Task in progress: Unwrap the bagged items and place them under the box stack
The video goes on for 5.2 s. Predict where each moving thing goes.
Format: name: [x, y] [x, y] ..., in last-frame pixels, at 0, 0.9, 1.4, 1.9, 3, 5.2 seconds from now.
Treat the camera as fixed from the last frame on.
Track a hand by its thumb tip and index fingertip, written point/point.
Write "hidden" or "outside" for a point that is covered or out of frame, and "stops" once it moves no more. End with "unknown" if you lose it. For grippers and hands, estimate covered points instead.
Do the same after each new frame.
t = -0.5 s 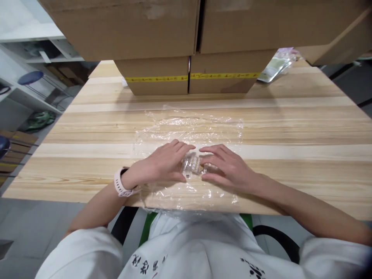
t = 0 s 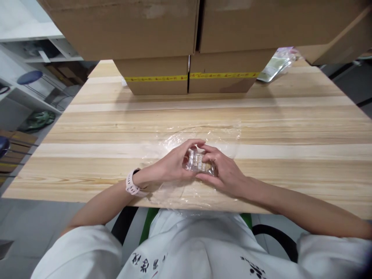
small brown snack packet: [199, 161] [222, 152] hidden [326, 77] hidden hidden
clear plastic bag: [192, 161] [193, 159] [253, 128] [284, 91] [261, 73] hidden
left hand: [199, 174]/[207, 143] [186, 146]/[190, 148] [271, 105]/[263, 101] [298, 108]/[295, 93] [270, 94]/[267, 81] [111, 84]/[113, 86]
right hand: [197, 176]/[199, 161] [216, 157]/[210, 147] [267, 131]/[277, 115] [298, 84]/[306, 80] [270, 63]/[266, 65] [119, 92]/[124, 90]

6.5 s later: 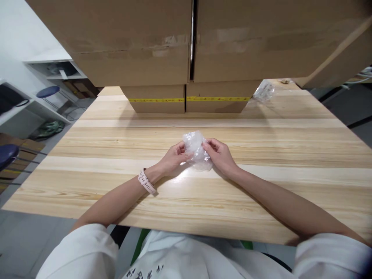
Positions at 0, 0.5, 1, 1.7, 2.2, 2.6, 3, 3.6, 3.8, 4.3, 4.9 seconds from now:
small gold and white snack packet: [196, 152] [194, 151] [190, 149] [191, 146] [191, 146] [192, 142] [191, 142] [193, 148] [193, 163] [198, 163] [198, 169]
clear plastic bag: [196, 150] [195, 149] [191, 148] [197, 144] [195, 144] [195, 140] [192, 140] [194, 148] [196, 163] [202, 161] [198, 155]
left hand: [197, 152]/[196, 145] [196, 151]/[193, 145] [187, 138]/[190, 143] [180, 134]/[181, 131] [178, 153]/[183, 131] [161, 141]/[164, 135] [183, 136]/[183, 125] [185, 150]/[188, 148] [188, 175]/[187, 171] [195, 171]/[203, 151] [189, 170]/[193, 165]
right hand: [203, 142]/[203, 144] [207, 143]/[202, 141] [198, 157]/[192, 146] [211, 139]/[204, 140] [213, 136]/[210, 138] [222, 137]/[222, 128] [204, 137]/[204, 125] [206, 149]/[201, 148] [209, 173]/[204, 175] [207, 159]/[206, 152] [208, 170]/[212, 174]

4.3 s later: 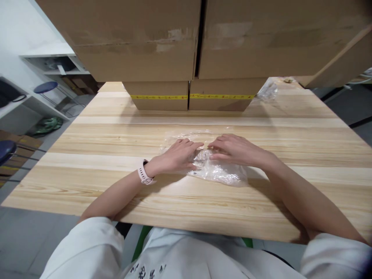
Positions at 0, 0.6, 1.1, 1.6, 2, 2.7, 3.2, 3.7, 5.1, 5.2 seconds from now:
small gold and white snack packet: [201, 160] [202, 167] [195, 182] [196, 178] [196, 178] [197, 182] [193, 183] [191, 190] [206, 144] [207, 143]
clear plastic bag: [205, 159] [201, 153] [208, 170] [207, 165] [208, 178] [203, 189] [196, 192] [195, 192] [199, 145] [199, 145]
left hand: [198, 168]/[206, 148] [192, 168]/[196, 163] [197, 189]/[204, 174] [191, 160]/[193, 162] [183, 231]/[171, 240] [192, 233]/[171, 233] [175, 166]/[183, 162] [176, 174]/[194, 161] [190, 125]/[189, 130] [191, 124]/[195, 131]
right hand: [210, 157]/[209, 150] [212, 168]/[216, 172] [208, 158]/[202, 156] [208, 151]/[199, 148] [208, 151]/[200, 148] [198, 183]/[187, 181] [198, 193]/[194, 186] [198, 203]/[190, 201] [204, 151]/[206, 144] [203, 147]/[207, 137]

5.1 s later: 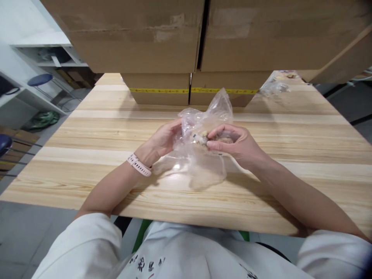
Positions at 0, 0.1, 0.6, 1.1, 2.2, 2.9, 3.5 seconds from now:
small gold and white snack packet: [208, 139] [209, 137] [206, 144] [210, 145] [212, 148] [204, 135] [208, 136]
clear plastic bag: [201, 139] [201, 140] [198, 147] [199, 151] [204, 158] [198, 145] [195, 143]
left hand: [191, 119]/[190, 125] [193, 118]/[196, 125] [206, 142]/[205, 132] [209, 147]/[207, 139] [215, 151]/[210, 141] [205, 132]/[202, 129] [206, 139]/[200, 131]
right hand: [206, 146]/[208, 139] [205, 142]/[208, 132] [206, 132]/[205, 127] [221, 119]/[215, 121] [210, 132]/[210, 133] [222, 123]/[203, 130] [200, 144]/[205, 128]

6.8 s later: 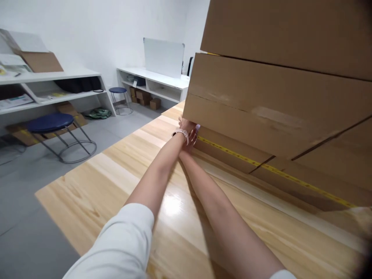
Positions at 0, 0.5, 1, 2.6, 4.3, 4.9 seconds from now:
purple packet: [197, 127] [196, 152] [193, 225] outside stops
crinkled clear plastic bag: hidden hidden [220, 200] outside stops
long clear plastic bag: hidden hidden hidden hidden [268, 234] [311, 250]

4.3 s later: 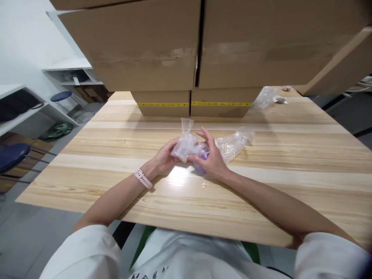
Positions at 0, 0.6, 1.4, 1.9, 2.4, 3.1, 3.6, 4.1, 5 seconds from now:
small pink and white box: [184, 149] [180, 144] [187, 145] [202, 129] [199, 128] [196, 131] [182, 140] [182, 141] [200, 155]
long clear plastic bag: [186, 145] [202, 139] [193, 147] [192, 133] [178, 116] [180, 129] [181, 145] [192, 155] [188, 156]
right hand: [189, 153]/[198, 129] [217, 126]/[218, 124] [199, 152]/[190, 141] [212, 134]/[207, 127] [203, 133]/[206, 129] [202, 140]/[202, 133] [197, 161]/[191, 164] [245, 119]/[238, 112] [195, 152]/[191, 149]

